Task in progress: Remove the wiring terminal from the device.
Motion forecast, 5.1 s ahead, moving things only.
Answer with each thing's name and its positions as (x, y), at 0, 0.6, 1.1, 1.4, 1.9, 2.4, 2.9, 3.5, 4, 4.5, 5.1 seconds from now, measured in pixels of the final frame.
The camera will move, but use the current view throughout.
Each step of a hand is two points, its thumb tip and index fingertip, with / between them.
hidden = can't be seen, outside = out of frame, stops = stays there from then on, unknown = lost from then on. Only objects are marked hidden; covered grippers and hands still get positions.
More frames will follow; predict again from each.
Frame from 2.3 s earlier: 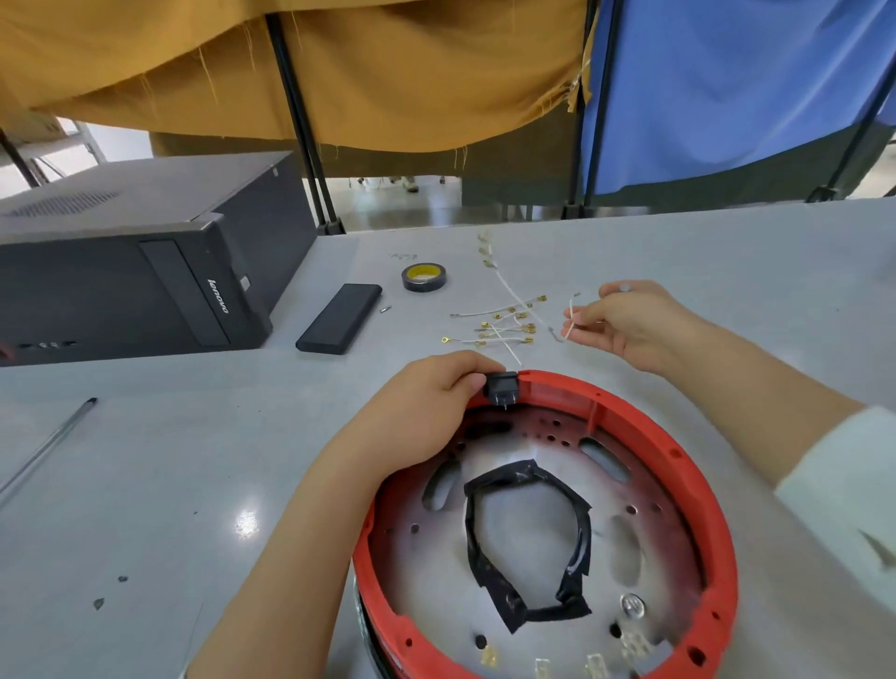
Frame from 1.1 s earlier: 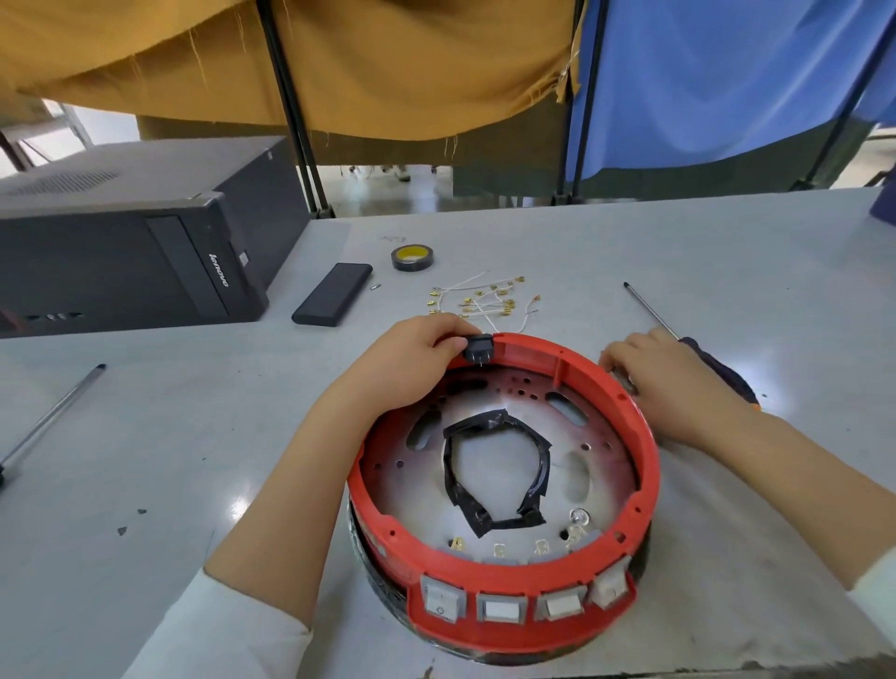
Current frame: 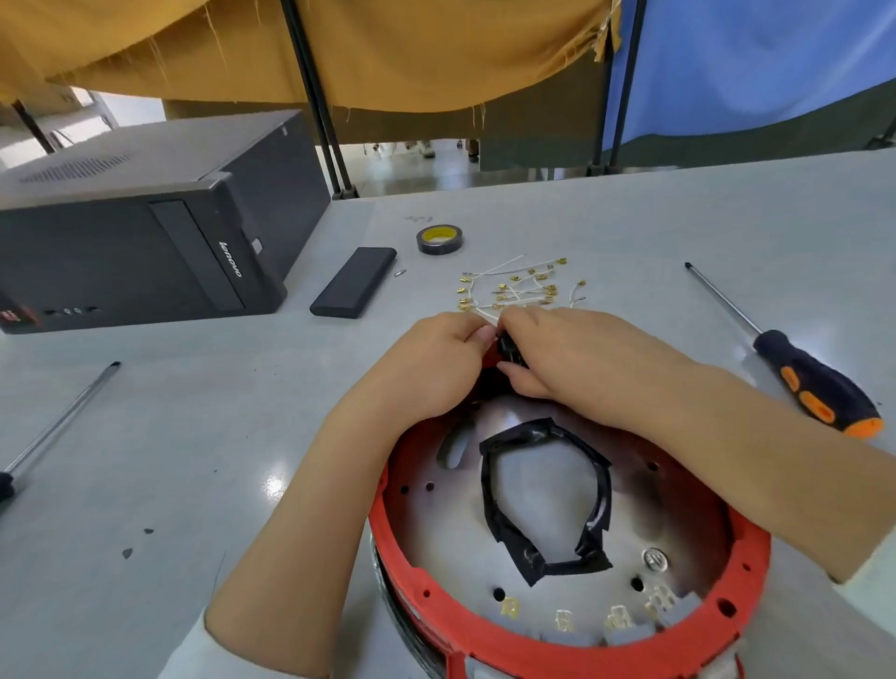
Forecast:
round metal cooker base with red rim: (563, 525) (564, 522) (555, 516) (544, 508) (543, 508) (545, 515) stops
left hand: (487, 322)/(492, 355) (486, 321)/(500, 344) (536, 352)/(515, 322) (531, 340)/(506, 318) (533, 334)/(508, 322) (529, 357)/(492, 332) (465, 352)/(501, 326) (515, 366)/(530, 296) (532, 333)/(524, 314) (537, 337)/(532, 313) (532, 340)/(535, 311)
right hand: (489, 360)/(501, 329) (498, 371)/(532, 330) (534, 345)/(552, 336) (538, 340)/(552, 335) (543, 338)/(556, 334) (527, 349)/(547, 323) (491, 340)/(509, 314) (523, 356)/(544, 324) (554, 346)/(552, 329) stops

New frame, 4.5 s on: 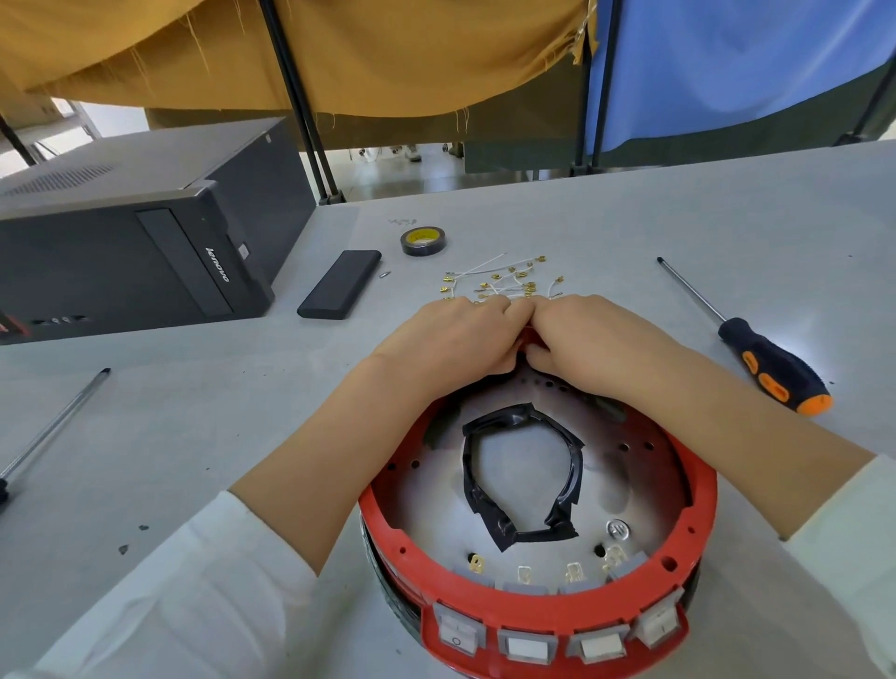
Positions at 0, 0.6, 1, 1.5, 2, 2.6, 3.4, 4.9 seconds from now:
round metal cooker base with red rim: (536, 497) (532, 497) (526, 494) (536, 503) (552, 506) (564, 514) (540, 503) (554, 507)
black power socket terminal: hidden hidden (500, 327) (490, 312) (547, 264) (512, 294) (459, 338) (459, 338)
grey rocker switch terminal: (659, 622) (659, 622) (659, 622) (659, 622) (659, 622) (659, 622) (659, 622) (509, 360)
left hand: (514, 331)/(510, 308) (510, 333)/(512, 306) (510, 351)/(488, 308) (471, 356)/(474, 337) (494, 367)/(498, 338) (485, 371)/(495, 344) (399, 398)/(409, 335) (482, 346)/(485, 334)
right hand: (532, 336)/(531, 325) (531, 336)/(532, 323) (509, 351)/(513, 310) (478, 315)/(505, 294) (518, 287)/(523, 287) (474, 347)/(438, 334) (597, 370)/(597, 365) (512, 344)/(512, 327)

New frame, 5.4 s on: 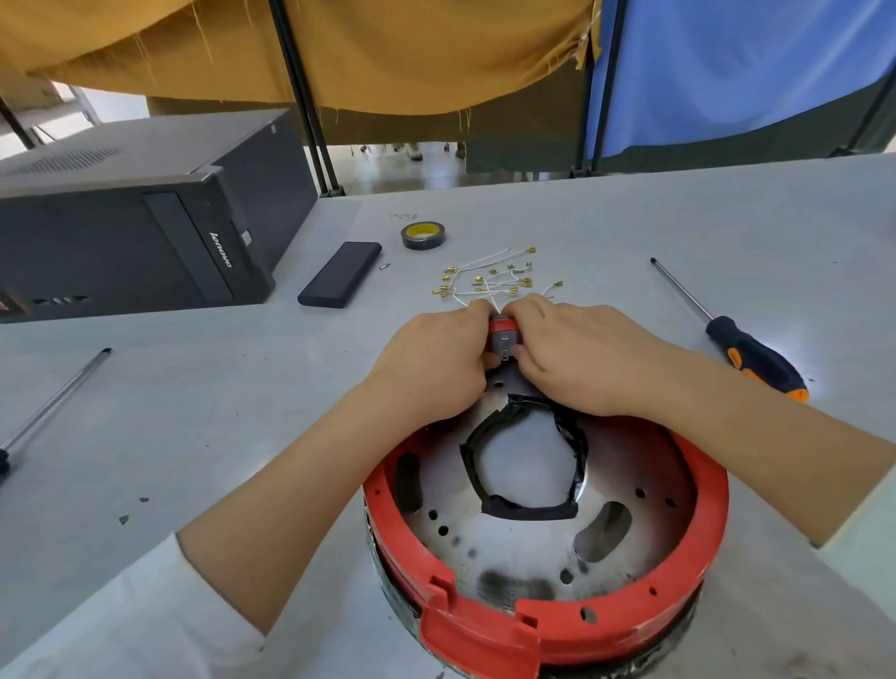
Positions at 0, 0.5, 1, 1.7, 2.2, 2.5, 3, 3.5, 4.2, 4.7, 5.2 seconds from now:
round metal cooker base with red rim: (543, 493) (544, 495) (542, 490) (545, 498) (537, 508) (519, 512) (517, 512) (537, 516) stops
grey rocker switch terminal: (504, 342) (506, 341) (506, 340) (504, 325) (487, 322) (509, 320) stops
left hand: (487, 343)/(485, 320) (465, 346)/(479, 321) (487, 343)/(485, 319) (467, 338)/(478, 310) (475, 347)/(473, 296) (459, 346)/(452, 348) (449, 351)/(449, 351) (475, 361)/(468, 338) (484, 346)/(482, 342) (475, 355)/(478, 332) (474, 357)/(481, 326)
right hand: (510, 336)/(510, 316) (508, 339)/(511, 315) (511, 340)/(514, 315) (507, 330)/(510, 317) (474, 317)/(477, 308) (492, 309)/(489, 269) (494, 329)/(472, 297) (514, 356)/(519, 358) (510, 344)/(502, 324) (509, 350)/(506, 324) (509, 352)/(502, 317)

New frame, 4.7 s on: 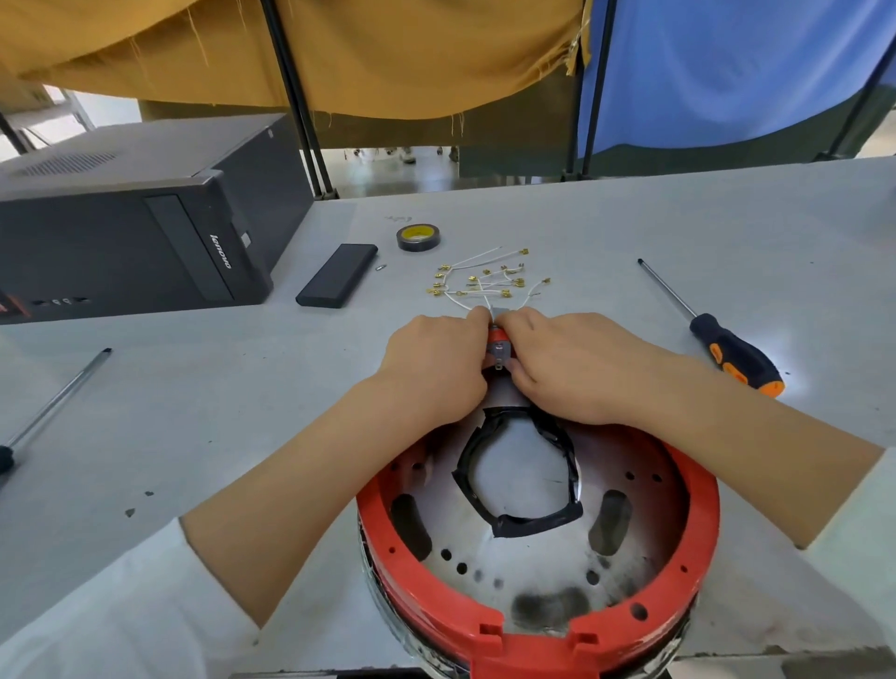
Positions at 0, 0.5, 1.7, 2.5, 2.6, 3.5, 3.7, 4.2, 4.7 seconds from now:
round metal cooker base with red rim: (536, 504) (536, 502) (536, 496) (519, 500) (519, 496) (539, 500) stops
grey rocker switch terminal: (498, 351) (498, 352) (494, 320) (538, 315) (539, 320) (544, 310) stops
grey rocker switch terminal: (522, 349) (522, 349) (522, 349) (522, 349) (522, 349) (503, 350) (504, 350) stops
left hand: (469, 352)/(473, 330) (468, 354)/(475, 324) (475, 336)/(479, 308) (492, 331)/(464, 357) (484, 329)/(458, 354) (469, 353)/(469, 347) (480, 362)/(484, 330) (485, 363)/(485, 334) (487, 367)/(484, 331)
right hand: (502, 347)/(499, 322) (502, 348)/(495, 316) (481, 312)/(493, 331) (531, 315)/(519, 286) (521, 301)/(511, 287) (497, 340)/(515, 338) (507, 351)/(519, 341) (504, 349)/(515, 334) (502, 348)/(513, 328)

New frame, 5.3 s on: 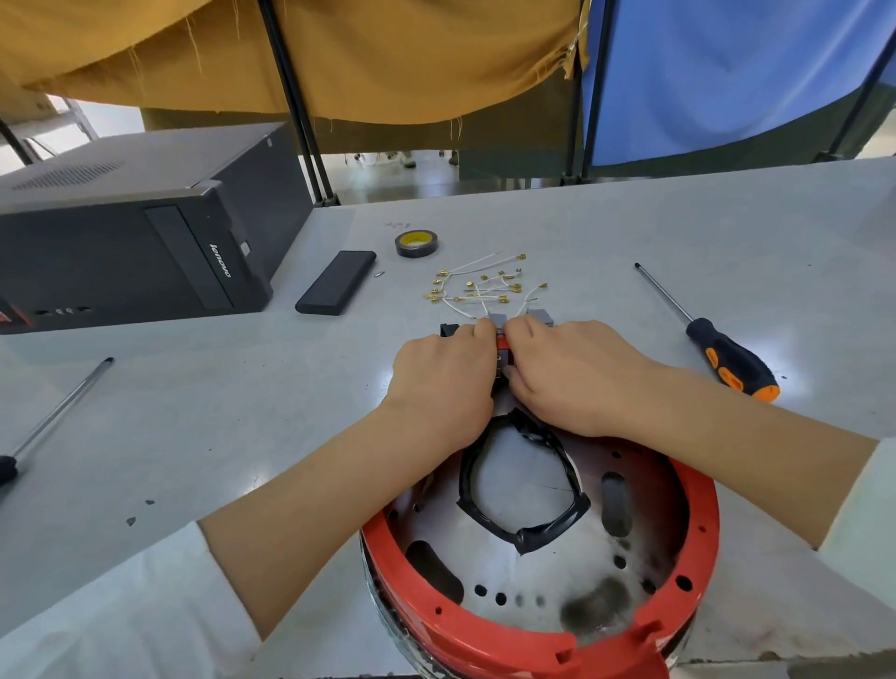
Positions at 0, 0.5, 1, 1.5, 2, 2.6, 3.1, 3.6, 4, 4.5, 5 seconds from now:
round metal cooker base with red rim: (538, 507) (529, 506) (528, 508) (529, 511) (534, 504) (505, 498) (519, 498) (524, 504) stops
grey rocker switch terminal: (503, 358) (500, 359) (500, 358) (502, 349) (496, 325) (574, 317) (576, 314) stops
grey rocker switch terminal: (536, 359) (536, 359) (536, 359) (536, 359) (536, 359) (536, 359) (536, 359) (503, 364) (497, 365) (501, 365) (494, 368)
left hand: (476, 372)/(478, 339) (471, 363)/(484, 332) (475, 360)/(482, 340) (471, 362)/(478, 324) (478, 349)/(478, 272) (492, 346)/(477, 354) (457, 351)/(443, 362) (466, 362)/(463, 348) (476, 363)/(477, 340) (468, 369)/(466, 345) (467, 369)/(468, 349)
right hand: (496, 355)/(509, 338) (499, 349)/(508, 333) (496, 345)/(508, 329) (496, 349)/(507, 326) (475, 315)/(497, 351) (578, 335)/(557, 307) (518, 322)/(505, 312) (496, 351)/(504, 341) stops

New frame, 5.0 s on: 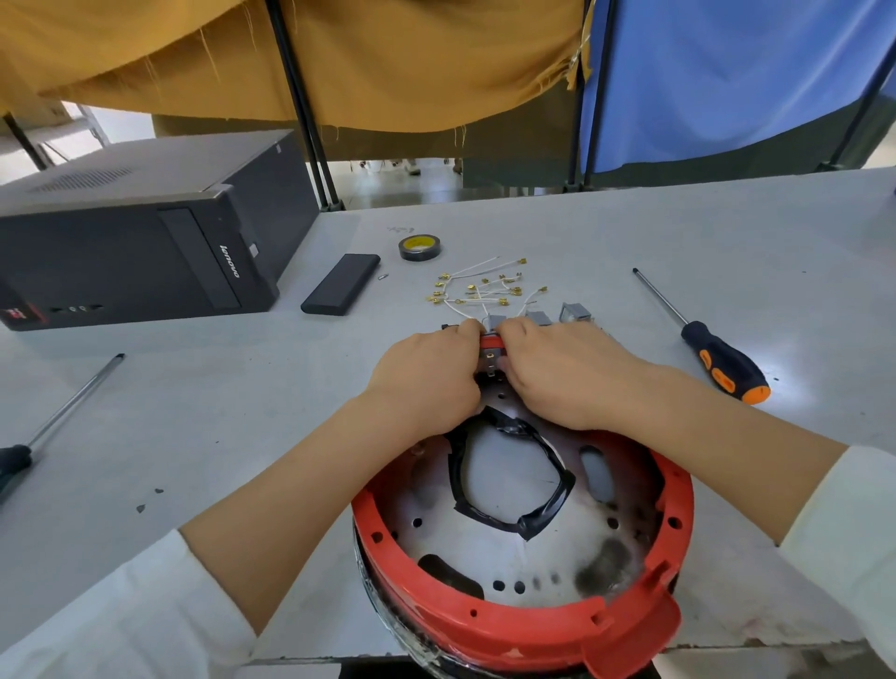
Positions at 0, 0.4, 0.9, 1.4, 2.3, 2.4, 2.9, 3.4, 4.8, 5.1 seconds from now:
round metal cooker base with red rim: (521, 501) (519, 499) (515, 501) (512, 503) (521, 502) (521, 502) (519, 507) (525, 497) (501, 478) (469, 383)
grey rocker switch terminal: (490, 358) (493, 357) (498, 359) (500, 365) (493, 367) (493, 367) (497, 347) (494, 323) hidden hidden
left hand: (467, 367)/(468, 347) (465, 362)/(465, 342) (464, 369)/(466, 345) (466, 365)/(464, 340) (468, 364)/(467, 343) (465, 363)/(465, 345) (464, 362)/(466, 337) (467, 361)/(468, 339) (409, 365)/(466, 312) (364, 285)/(391, 179)
right hand: (497, 352)/(503, 336) (495, 351)/(501, 331) (499, 354)/(503, 333) (499, 355)/(503, 333) (503, 352)/(505, 336) (501, 353)/(506, 336) (501, 352)/(503, 334) (498, 317)/(489, 340) (537, 283)/(531, 331) (546, 194)/(512, 236)

